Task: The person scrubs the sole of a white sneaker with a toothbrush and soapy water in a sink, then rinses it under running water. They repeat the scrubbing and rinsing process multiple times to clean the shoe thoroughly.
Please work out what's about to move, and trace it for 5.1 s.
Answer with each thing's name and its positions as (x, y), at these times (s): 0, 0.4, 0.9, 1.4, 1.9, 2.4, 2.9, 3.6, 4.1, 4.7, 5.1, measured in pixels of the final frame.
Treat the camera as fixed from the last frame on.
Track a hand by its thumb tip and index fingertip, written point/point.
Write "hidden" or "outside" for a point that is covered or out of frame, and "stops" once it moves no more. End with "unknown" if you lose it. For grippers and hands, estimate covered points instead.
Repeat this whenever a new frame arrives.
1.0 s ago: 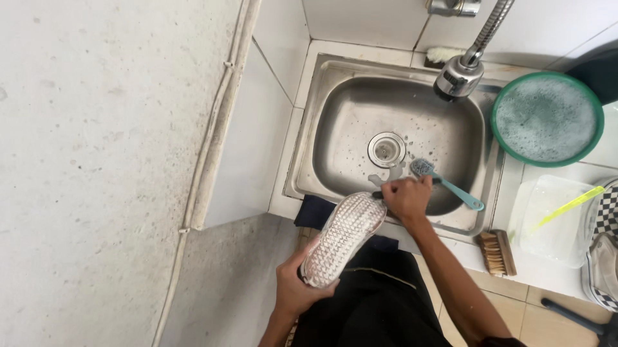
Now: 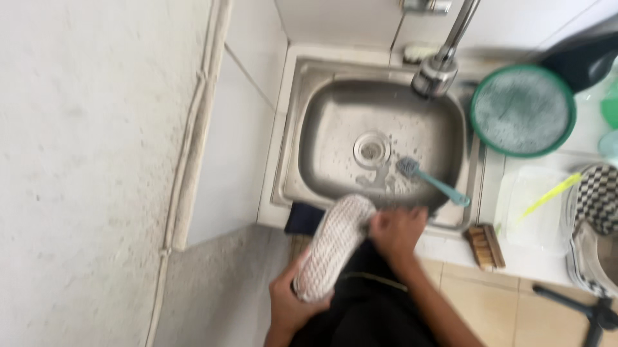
checkered slip-on sneaker: (333, 247) (331, 247) (334, 248) (338, 249) (336, 228) (339, 230) (340, 232) (336, 239) (338, 242) (351, 198) (356, 148)
black toothbrush: (401, 218) (404, 213) (385, 222) (382, 191) (354, 239) (364, 241) (388, 249) (411, 211) (388, 190) (406, 177) (388, 160)
left hand: (332, 293)/(308, 250) (329, 290)/(305, 248) (333, 294)/(311, 249) (337, 295)/(321, 244) (337, 281)/(320, 227) (341, 279)/(325, 225) (339, 269)/(322, 222) (333, 283)/(312, 238) (332, 284)/(321, 239) (353, 234)/(346, 188) (361, 175)/(363, 136)
right hand: (379, 215)/(380, 226) (386, 202)/(385, 219) (364, 213)/(360, 227) (366, 183)/(367, 204) (330, 227)/(334, 249) (343, 231)/(349, 251) (365, 237)/(363, 257) (397, 201)/(397, 220) (371, 182)/(375, 201) (389, 170)/(395, 186) (429, 37)/outside

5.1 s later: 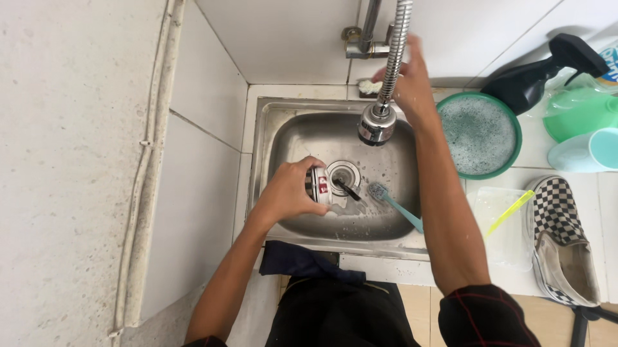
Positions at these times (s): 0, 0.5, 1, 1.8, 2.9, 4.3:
checkered slip-on sneaker: (318, 187) (326, 167) (332, 163) (330, 159) (299, 211) (292, 221)
left hand: (325, 214)/(324, 174) (334, 185)/(339, 147) (337, 179)/(348, 146) (317, 171)/(337, 130) (293, 249)/(314, 217) (308, 270)/(290, 220)
right hand: (376, 74)/(396, 36) (355, 140)/(345, 144) (357, 151)/(339, 155) (352, 153)/(334, 163) (338, 171)/(358, 168) (336, 179)/(338, 175)

